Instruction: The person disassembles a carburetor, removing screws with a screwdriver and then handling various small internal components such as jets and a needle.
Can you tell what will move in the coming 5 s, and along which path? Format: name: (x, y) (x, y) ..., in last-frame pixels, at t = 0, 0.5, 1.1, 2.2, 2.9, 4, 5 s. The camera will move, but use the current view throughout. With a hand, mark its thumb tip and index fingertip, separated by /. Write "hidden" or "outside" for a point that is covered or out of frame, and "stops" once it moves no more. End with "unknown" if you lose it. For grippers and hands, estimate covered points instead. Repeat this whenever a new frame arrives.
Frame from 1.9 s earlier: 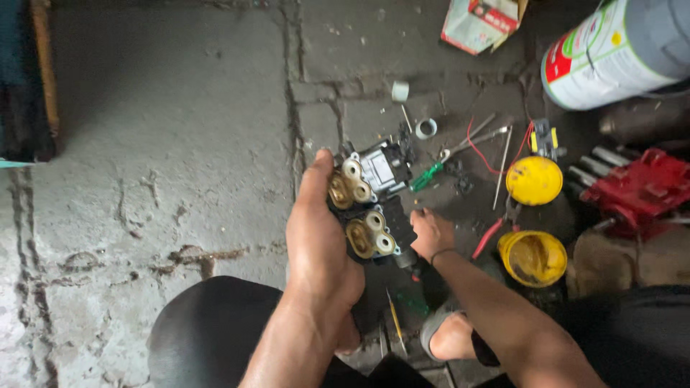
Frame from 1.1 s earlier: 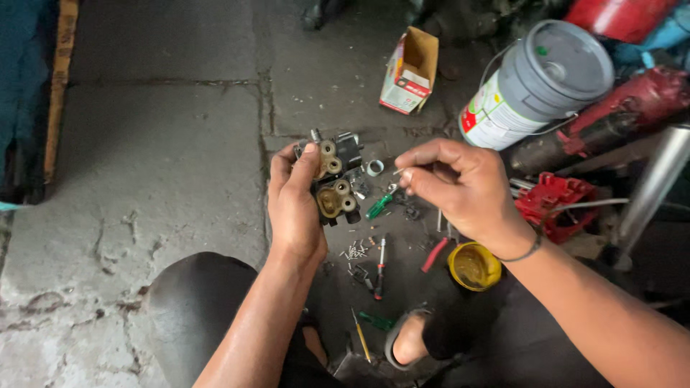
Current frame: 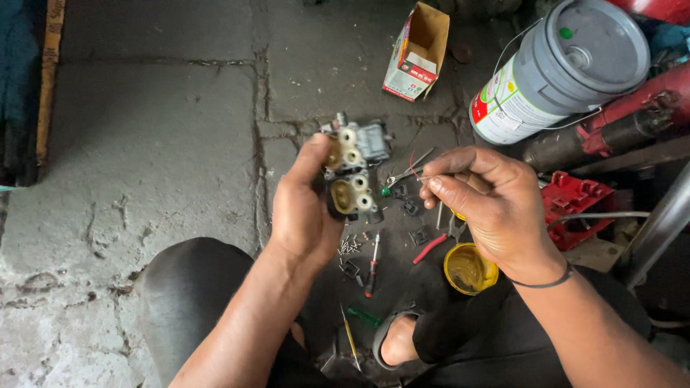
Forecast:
black carburetor body with two tan chambers: (353, 170) (331, 182) (339, 201) (355, 207) (386, 213) stops
tiny metal spring: (423, 178) (424, 192) (412, 207) (414, 208) (408, 204) (391, 205) hidden
left hand: (319, 137)/(345, 136) (300, 130)/(352, 155) (325, 133)/(402, 160) (338, 137)/(402, 163) (360, 150)/(410, 180) (360, 158)/(403, 186) (358, 157)/(403, 182)
right hand: (438, 184)/(433, 173) (442, 198)/(437, 187) (433, 217)/(428, 204) (433, 215)/(430, 205) (421, 208)/(430, 198) (398, 213)/(408, 189) (394, 212)/(397, 196)

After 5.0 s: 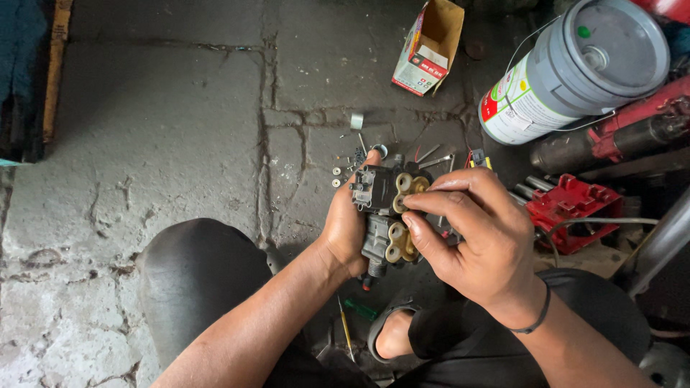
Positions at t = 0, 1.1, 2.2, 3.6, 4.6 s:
black carburetor body with two tan chambers: (392, 213) (384, 208) (404, 179) (351, 155) (370, 170)
left hand: (369, 153)/(416, 181) (362, 148)/(416, 171) (389, 168)/(403, 171) (341, 142)/(363, 135) (358, 146)/(380, 150)
right hand: (409, 214)/(413, 198) (431, 199)/(443, 153) (414, 190)/(447, 138) (466, 148)/(468, 143) (404, 201)/(412, 200)

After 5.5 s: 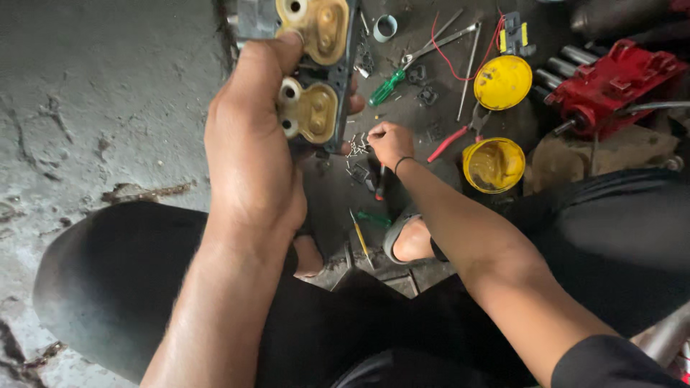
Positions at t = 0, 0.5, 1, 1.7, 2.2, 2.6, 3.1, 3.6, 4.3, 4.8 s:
black carburetor body with two tan chambers: (307, 70) (305, 77) (315, 72) (352, 64) (353, 66) (350, 63) (351, 64) (352, 66) (354, 69) (356, 81)
tiny metal spring: hidden hidden hidden outside (383, 2) (376, 3) (373, 8) (378, 15) (378, 36) hidden
left hand: (274, 43)/(319, 43) (279, 54)/(304, 48) (301, 57)/(316, 48) (352, 51)/(341, 61) (367, 63)/(345, 72) (360, 54)/(350, 69) (362, 57)/(350, 69) (365, 61)/(347, 72) (365, 66)/(345, 84) (302, 22)/(349, 56)
right hand: (367, 135)/(371, 132) (356, 142)/(362, 139) (368, 130)/(373, 126) outside (393, 16)/outside (392, 20)/outside (388, 26)/outside (392, 33)/(409, 5) (397, 27)/outside (437, 2)/outside

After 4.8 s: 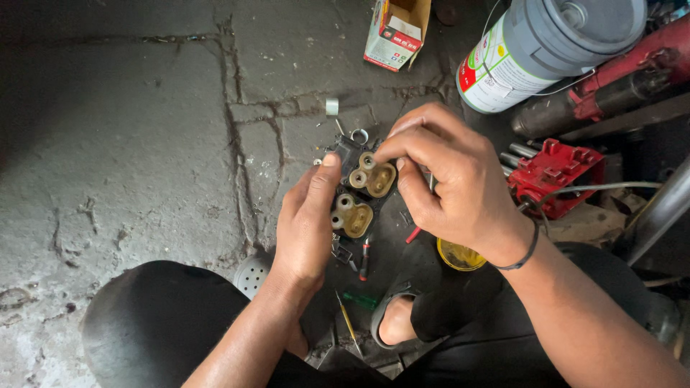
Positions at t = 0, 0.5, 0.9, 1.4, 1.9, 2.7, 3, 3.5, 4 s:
black carburetor body with two tan chambers: (358, 192) (356, 193) (360, 194) (363, 185) (346, 177) (344, 172) (357, 172) (354, 166) (367, 173)
small brass jet: hidden hidden hidden hidden (371, 216) hidden hidden (450, 120) (453, 125)
left hand: (325, 160)/(353, 174) (317, 159)/(351, 166) (317, 158)/(354, 166) (320, 153)/(346, 159) (303, 146)/(336, 157) (303, 140)/(335, 151) (318, 136)/(340, 145) (318, 130)/(349, 147) (335, 132)/(366, 152)
right hand: (407, 161)/(384, 154) (405, 167)/(378, 160) (422, 151)/(392, 146) (396, 142)/(391, 140) (379, 232)/(381, 228) (381, 197)/(382, 201) (427, 93)/(430, 85) (465, 129)/(449, 114) (461, 129)/(452, 114)

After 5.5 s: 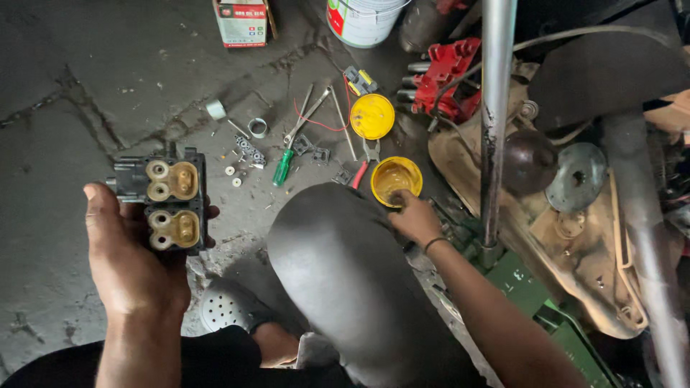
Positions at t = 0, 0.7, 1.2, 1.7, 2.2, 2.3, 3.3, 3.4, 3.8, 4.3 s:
black carburetor body with two tan chambers: (169, 202) (173, 204) (173, 213) (192, 220) (197, 226) (199, 225) (200, 226) stops
left hand: (81, 194)/(159, 173) (93, 194)/(171, 179) (92, 197)/(162, 184) (107, 208)/(181, 194) (109, 210)/(184, 194) (113, 210)/(186, 195) (114, 209)/(192, 202) (113, 210)/(190, 200) (115, 208)/(191, 202) (120, 208)/(194, 202)
right hand: (393, 214)/(398, 193) (393, 196)/(391, 183) (439, 111)/(400, 81) (230, 201)/(173, 178) (223, 211)/(168, 193) (224, 211)/(165, 193) (214, 211)/(183, 201) (215, 210)/(178, 199) (220, 215)/(158, 201) (227, 216)/(159, 198)

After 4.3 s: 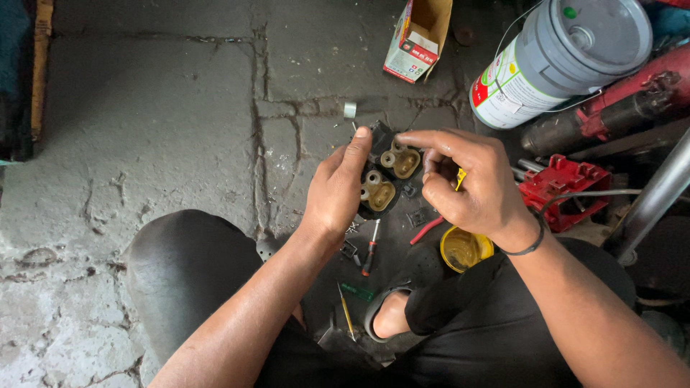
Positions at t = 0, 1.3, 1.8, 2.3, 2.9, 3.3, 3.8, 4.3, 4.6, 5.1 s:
black carburetor body with two tan chambers: (386, 174) (384, 174) (384, 175) (382, 174) (381, 176) (379, 175) (371, 168) (376, 169) (384, 176) (385, 183)
left hand: (360, 131)/(374, 154) (356, 132)/(368, 154) (358, 132)/(371, 159) (355, 132)/(366, 153) (355, 133)/(366, 154) (351, 134)/(365, 154) (345, 134)/(358, 150) (347, 134)/(357, 154) (368, 143)/(362, 176) (375, 151)/(365, 179)
right hand: (433, 177)/(403, 139) (427, 175)/(401, 145) (438, 171)/(421, 144) (430, 184)/(396, 143) (443, 172)/(416, 134) (423, 196)/(385, 150) (399, 217)/(372, 144) (437, 166)/(429, 117) (409, 173)/(407, 126) (400, 171)/(399, 118)

